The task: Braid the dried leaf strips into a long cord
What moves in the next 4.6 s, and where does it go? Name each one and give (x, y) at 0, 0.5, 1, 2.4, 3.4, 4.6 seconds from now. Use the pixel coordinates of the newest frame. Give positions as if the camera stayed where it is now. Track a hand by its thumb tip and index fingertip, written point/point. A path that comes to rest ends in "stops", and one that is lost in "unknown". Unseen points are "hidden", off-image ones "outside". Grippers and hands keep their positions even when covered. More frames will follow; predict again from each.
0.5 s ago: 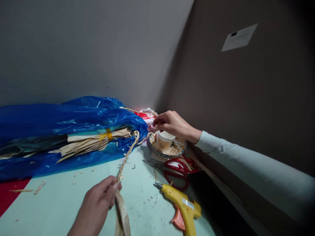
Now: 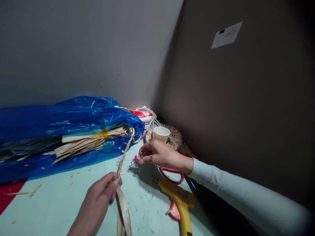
pink binder clip: (136, 159) (131, 164) (128, 169) (130, 172) (128, 173) (131, 171)
braided dried leaf cord: (124, 155) (124, 156) (126, 158) (129, 160) (121, 164) (130, 180)
left hand: (121, 177)/(121, 186) (122, 176)/(121, 187) (124, 180)/(123, 188) (127, 187)/(125, 201) (135, 186)/(127, 203) (135, 187)/(129, 204)
right hand: (139, 165)/(141, 162) (131, 167)/(133, 165) (129, 172)/(132, 171) (135, 169)/(135, 174) (135, 166)/(132, 169) (142, 179)/(141, 183)

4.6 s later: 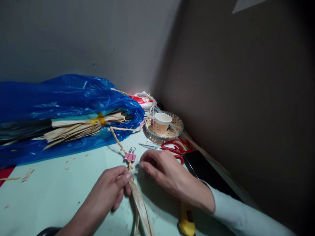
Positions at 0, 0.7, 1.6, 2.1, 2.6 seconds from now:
left hand: (135, 173)/(129, 189) (137, 178)/(134, 180) (140, 179)/(135, 188) (138, 176)/(136, 190) (137, 177)/(134, 188)
right hand: (142, 165)/(141, 168) (136, 185)/(135, 180) (143, 175)/(146, 187) (141, 184)/(141, 190) (143, 177)/(142, 187)

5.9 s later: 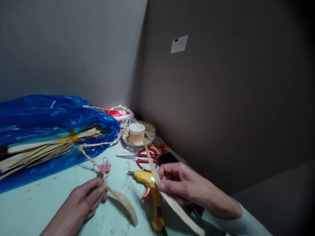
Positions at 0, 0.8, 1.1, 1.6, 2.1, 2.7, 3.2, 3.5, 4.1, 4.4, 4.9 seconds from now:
braided dried leaf cord: hidden (106, 176) (107, 176) (106, 177) (105, 178) (104, 180) (105, 180) (103, 179) stops
single dried leaf strip: (160, 186) (109, 223) (107, 223) (105, 224) (103, 226) hidden hidden hidden hidden hidden hidden
right hand: (155, 186)/(161, 191) outside outside outside outside (106, 205)/(102, 217) (102, 223)/(96, 220) (113, 184)/(113, 183) (102, 188)/(104, 179) (102, 191)/(108, 177) (102, 189)/(105, 184)

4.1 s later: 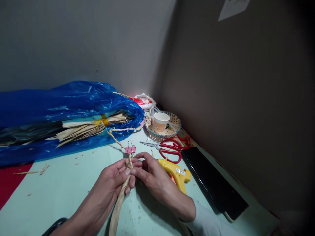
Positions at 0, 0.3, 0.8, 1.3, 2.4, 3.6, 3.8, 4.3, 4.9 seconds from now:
left hand: (137, 167)/(141, 160) (136, 166)/(140, 160) (134, 168)/(130, 165) (129, 171)/(129, 170) (133, 188)/(140, 179) (141, 169)/(135, 176) (140, 170)/(134, 177) (139, 173)/(134, 180) (137, 171)/(135, 179)
right hand: (131, 168)/(132, 161) (131, 171)/(135, 160) (130, 169)/(132, 165) (132, 168)/(135, 175) (135, 174)/(135, 175) (140, 173)/(139, 176) (141, 173)/(137, 176) (143, 179)/(137, 179) (143, 189)/(133, 182)

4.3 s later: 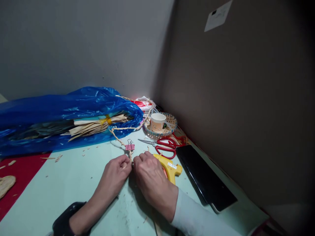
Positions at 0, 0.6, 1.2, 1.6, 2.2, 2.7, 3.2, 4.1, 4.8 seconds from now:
left hand: (134, 164)/(129, 169) (132, 162)/(130, 169) (133, 160)/(128, 165) (132, 165)/(131, 168) (133, 164)/(129, 164) (127, 165)/(126, 176) (130, 179)/(135, 182) (133, 165)/(130, 173) (131, 168)/(134, 175)
right hand: (138, 169)/(133, 169) (136, 177)/(128, 172) (128, 183)/(121, 174) (132, 163)/(130, 166) (132, 163)/(132, 173) (134, 164)/(134, 171) (132, 165)/(136, 176) (133, 165)/(133, 175) (135, 181)/(129, 178)

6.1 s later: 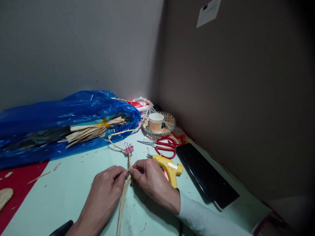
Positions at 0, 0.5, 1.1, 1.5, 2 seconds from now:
left hand: (127, 170)/(129, 183) (131, 179)/(134, 191) (130, 187)/(137, 186) (131, 191)/(140, 186) (135, 168)/(131, 173)
right hand: (133, 170)/(133, 181) (135, 172)/(144, 180) (135, 172)/(147, 176) (131, 173)/(137, 183) (133, 172)/(127, 184)

